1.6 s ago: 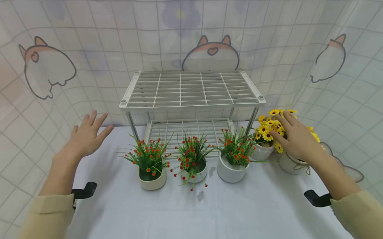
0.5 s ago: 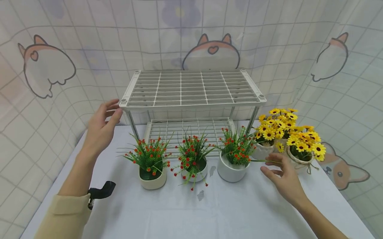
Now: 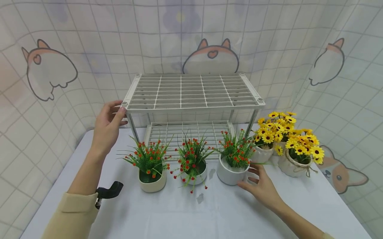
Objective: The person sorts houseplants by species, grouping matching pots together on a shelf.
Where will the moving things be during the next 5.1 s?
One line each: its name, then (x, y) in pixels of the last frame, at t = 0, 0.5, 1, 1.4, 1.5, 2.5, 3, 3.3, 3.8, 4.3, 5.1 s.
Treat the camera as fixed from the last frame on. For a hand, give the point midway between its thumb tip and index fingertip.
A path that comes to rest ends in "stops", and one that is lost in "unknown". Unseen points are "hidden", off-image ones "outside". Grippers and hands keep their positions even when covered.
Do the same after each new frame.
red-flowered plant in large white ribbed pot: (233, 164) (234, 164) (234, 164) (235, 165) (235, 165) (250, 146) (242, 125) (224, 102) (193, 77) (166, 67) (149, 66)
right hand: (241, 169) (235, 164) (232, 163) (234, 164) (234, 165) (244, 151) (235, 130) (220, 108) (193, 86) (169, 75) (154, 73)

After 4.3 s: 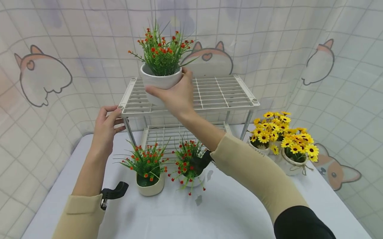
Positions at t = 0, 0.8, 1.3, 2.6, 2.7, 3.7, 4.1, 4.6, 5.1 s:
red-flowered plant in large white ribbed pot: (162, 70) (144, 69) stops
red-flowered plant in small round white pot: (191, 167) (191, 167) (191, 167) (191, 167) (191, 167) (191, 167) (191, 166) (193, 166) (202, 160)
right hand: (164, 78) (149, 76) (155, 81) (209, 144) (216, 147) (197, 167) (194, 168) (195, 167) (203, 162)

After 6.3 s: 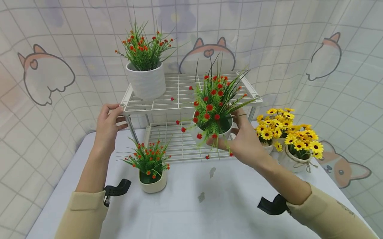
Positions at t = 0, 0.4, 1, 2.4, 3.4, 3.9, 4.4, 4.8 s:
red-flowered plant in small round white pot: (214, 118) (211, 95) (199, 73) (189, 67) stops
right hand: (215, 121) (212, 101) (200, 82) (197, 81) (195, 138) (175, 169) (156, 172) (156, 168)

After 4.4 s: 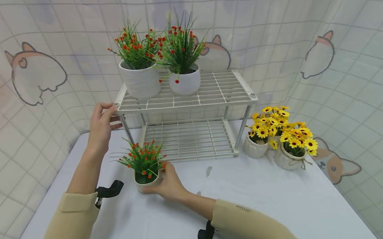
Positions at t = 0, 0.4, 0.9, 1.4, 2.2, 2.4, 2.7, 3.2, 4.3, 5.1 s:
red-flowered plant in cream "Life" pot: (147, 170) (148, 170) (155, 169) (155, 169) (157, 167) (160, 167) (167, 167) (183, 164) (217, 138) (236, 88)
right hand: (151, 172) (152, 168) (168, 164) (158, 170) (163, 170) (165, 169) (173, 168) (188, 165) (221, 142) (238, 96)

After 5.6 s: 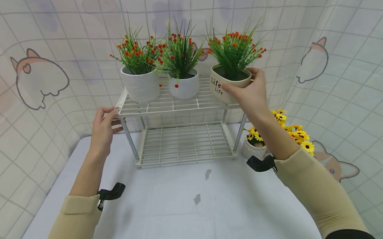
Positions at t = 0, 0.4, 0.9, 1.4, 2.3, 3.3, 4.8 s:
yellow sunflowers in white pot with twine bow: (299, 141) (299, 141) (299, 141) (299, 141) (299, 141) (299, 141) (284, 150)
right hand: (233, 78) (227, 78) (228, 77) (234, 88) (257, 136) (296, 159) (289, 150)

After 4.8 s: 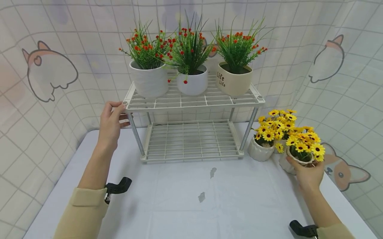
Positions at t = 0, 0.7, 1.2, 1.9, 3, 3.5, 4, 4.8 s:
yellow sunflowers in white pot with twine bow: (300, 152) (304, 161) (291, 163) (255, 157) (191, 144) (174, 137) (167, 135) (161, 134)
right hand: (297, 151) (301, 160) (287, 162) (250, 158) (192, 147) (176, 140) (169, 137) (167, 139)

